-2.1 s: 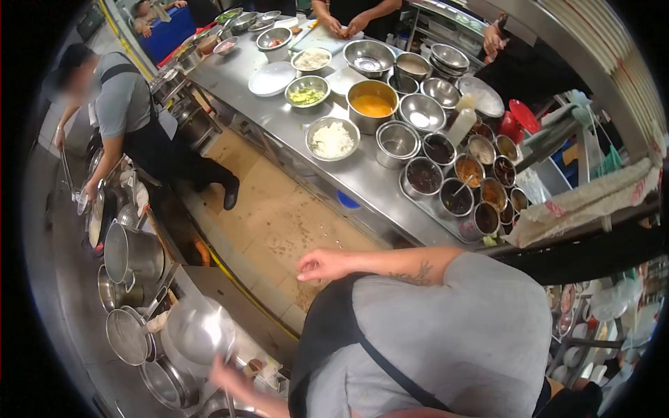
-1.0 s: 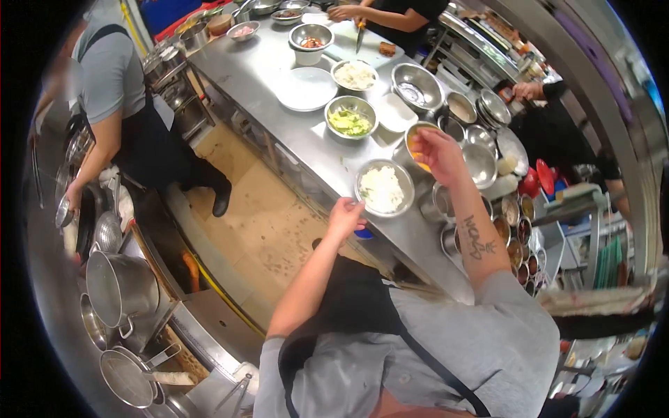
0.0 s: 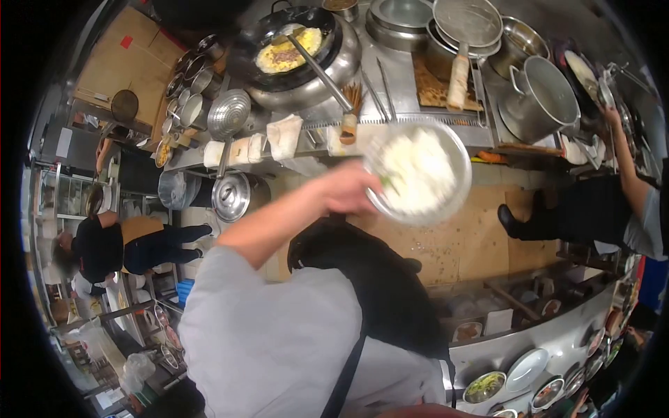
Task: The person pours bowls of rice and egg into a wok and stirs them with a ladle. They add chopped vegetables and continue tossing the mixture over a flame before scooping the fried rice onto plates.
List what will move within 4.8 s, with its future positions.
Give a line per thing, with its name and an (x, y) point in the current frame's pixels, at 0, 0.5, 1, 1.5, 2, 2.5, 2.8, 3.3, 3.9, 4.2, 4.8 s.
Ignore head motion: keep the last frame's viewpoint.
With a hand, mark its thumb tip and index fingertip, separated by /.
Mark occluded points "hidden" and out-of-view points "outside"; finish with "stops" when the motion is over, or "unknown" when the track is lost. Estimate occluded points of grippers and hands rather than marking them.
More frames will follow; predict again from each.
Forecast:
steel rice bowl: (418, 171) (264, 51) (210, 49) (206, 45) (322, 76) outside outside (252, 411) hidden hidden hidden
steel rice bowl: (504, 370) (510, 308) (244, 22) (235, 21) hidden hidden hidden hidden hidden hidden hidden
long steel ladle: (317, 69) (317, 69) (317, 69) (317, 69) (317, 69) (317, 69) (317, 69) (317, 69) (317, 69) (317, 69) (264, 24)
folded white cloth: (283, 137) (283, 137) (283, 137) (283, 137) (283, 137) hidden hidden hidden (271, 114) (257, 141) (255, 78)
left hand: (383, 188)/(397, 177) (254, 59)/(267, 41) (201, 68)/(190, 50) (202, 64)/(193, 54) (248, 84)/(251, 89) (327, 167)/(325, 163) (348, 199)/(347, 193) (351, 187)/(352, 182) (264, 107)/(284, 107) (246, 139)/(264, 137) (268, 65)/(280, 71)
right hand: (485, 378)/(484, 378) (490, 339)/(498, 336) (283, 35)/(278, 30) (265, 32)/(266, 30) (344, 101)/(346, 96) (295, 416)/outside (244, 412)/(243, 413) (248, 413)/(249, 410) outside (337, 107)/(343, 96) (271, 46)/(273, 43)

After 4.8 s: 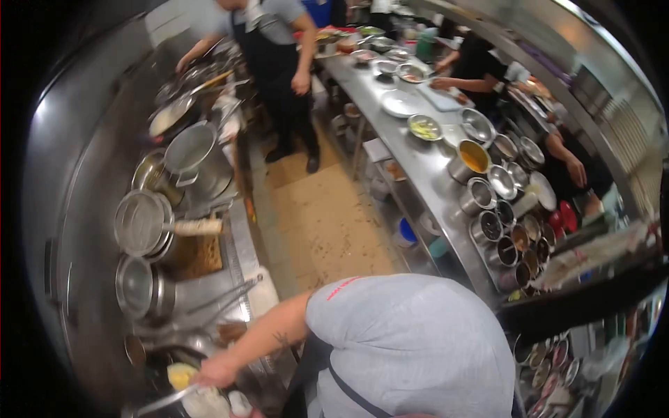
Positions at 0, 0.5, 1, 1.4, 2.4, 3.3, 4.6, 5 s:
long steel ladle: (178, 396) (224, 370) (221, 371) (243, 360) (243, 360) (160, 404) (155, 400) (161, 389)
black wok: (193, 387) (180, 372) (171, 372) (182, 377) (213, 389) (201, 406) stops
folded white cloth: (240, 403) hidden hidden hidden (335, 384) (244, 391) outside (242, 396)
left hand: (224, 391)/(227, 382) (218, 339)/(224, 331) (209, 338)/(215, 329) (219, 312)/(224, 302) (332, 395)/(326, 382) (234, 388)/(234, 381) (267, 413)/(262, 405) (232, 387)/(233, 383)
right hand: (203, 383)/(198, 382) (228, 379)/(229, 373) (214, 381)/(224, 382) (229, 335)/(246, 344) (374, 312)/(375, 327) outside/(147, 415) (121, 409)/(128, 406) (116, 396)/(121, 393)

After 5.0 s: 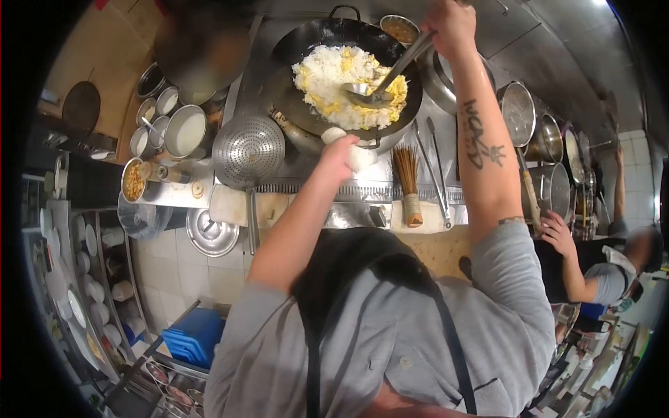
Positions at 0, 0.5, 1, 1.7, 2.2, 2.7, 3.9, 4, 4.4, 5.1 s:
long steel ladle: (408, 57) (394, 52) (398, 49) (387, 38) hidden hidden (419, 49) (436, 57) (432, 34) (438, 17)
black wok: (347, 79) (355, 102) (342, 81) (353, 79) hidden hidden (341, 84) (340, 102) (336, 123) (327, 104)
folded white cloth: (353, 152) (351, 190) (319, 180) (344, 153) hidden hidden (347, 151) (351, 171) (344, 215) (342, 156)
left hand: (357, 137)/(359, 138) (356, 178)/(358, 173) (309, 163)/(326, 157) (344, 136)/(344, 136) unknown
right hand: outside/(441, 3) outside/(436, 5) outside/(425, 4) outside unknown

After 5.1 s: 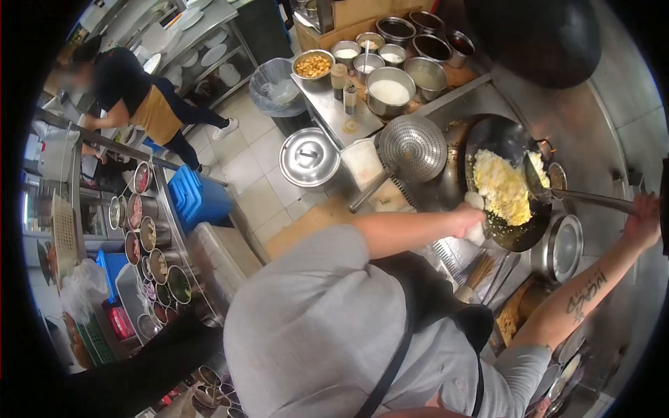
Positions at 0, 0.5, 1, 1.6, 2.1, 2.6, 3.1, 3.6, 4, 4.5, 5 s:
long steel ladle: (598, 200) (582, 223) (580, 184) (561, 206) (564, 214) (565, 208) (566, 203) (575, 215) (561, 212) (557, 220) (588, 214)
black wok: (506, 183) (516, 176) (516, 178) (517, 192) (518, 192) (521, 188) (524, 184) (522, 182) (515, 198) (515, 196) (519, 191)
folded white cloth: (476, 219) (420, 213) (478, 217) (478, 227) (474, 228) (470, 222) (464, 215) (478, 217) (474, 232) (477, 228) (478, 218)
left hand: (483, 219)/(482, 220) (430, 199)/(438, 209) (489, 211)/(488, 215) (485, 225)/(485, 228) (483, 228)/(484, 231) unknown
right hand: (657, 198)/(650, 201) (619, 216)/(615, 219) (609, 166)/(606, 172) (610, 184)/(606, 192) (608, 196)/(602, 205) unknown

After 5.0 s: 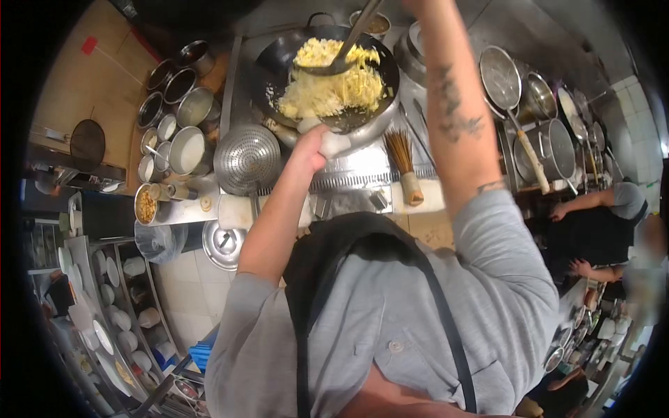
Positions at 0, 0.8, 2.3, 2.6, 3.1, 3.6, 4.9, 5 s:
long steel ladle: (362, 23) (309, 46) (359, 19) (354, 36) (322, 23) (381, 32) (333, 16) (341, 31)
black wok: (327, 80) (317, 77) (317, 89) (316, 77) (313, 77) (315, 79) (318, 74) (318, 73)
left hand: (331, 123)/(335, 125) (329, 126)/(333, 127) (334, 144)/(339, 142) (331, 125)/(335, 124) (330, 128)/(335, 128) (336, 131)/(340, 130) (331, 128)/(337, 126) (331, 128)/(336, 126)
right hand: outside (294, 8)/(305, 16) outside outside/(359, 10) outside outside outside outside/(341, 6)

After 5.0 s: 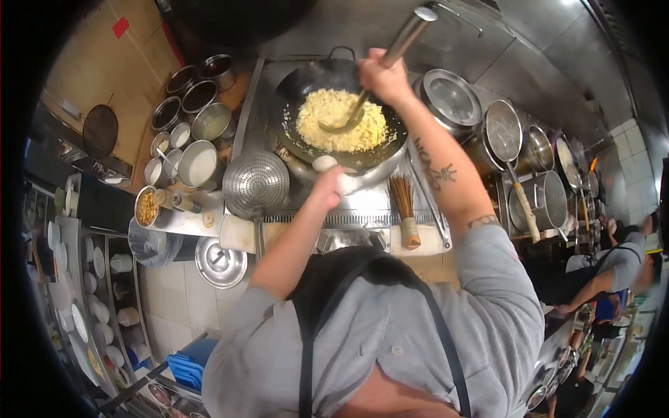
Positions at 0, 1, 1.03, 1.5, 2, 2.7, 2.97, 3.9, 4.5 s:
long steel ladle: (372, 82) (401, 78) (401, 79) (399, 70) (402, 84) (391, 182) (389, 159) (392, 150) (399, 173)
black wok: (339, 114) (338, 115) (338, 119) (330, 147) (331, 149) (334, 121) (334, 123) (345, 146) (341, 171)
folded white cloth: (338, 176) (342, 179) (343, 184) (343, 236) (348, 223) (335, 174) (337, 176) (345, 185) (345, 227)
left hand: (344, 168)/(349, 167) (347, 174)/(352, 173) (348, 179)/(352, 177) (347, 222)/(347, 211) (351, 213)/(350, 205) (339, 168)/(345, 169) (340, 166)/(344, 167) (353, 193)/(357, 190) (351, 213)/(353, 207)
right hand: (371, 43)/(376, 57) (420, 32)/(421, 38) (420, 28)/(423, 35) (423, 23)/(426, 35) (432, 24)/(436, 37) (396, 177)/(379, 178) (391, 183)/(395, 165) (425, 174)/(420, 166) (435, 193)/(428, 185)

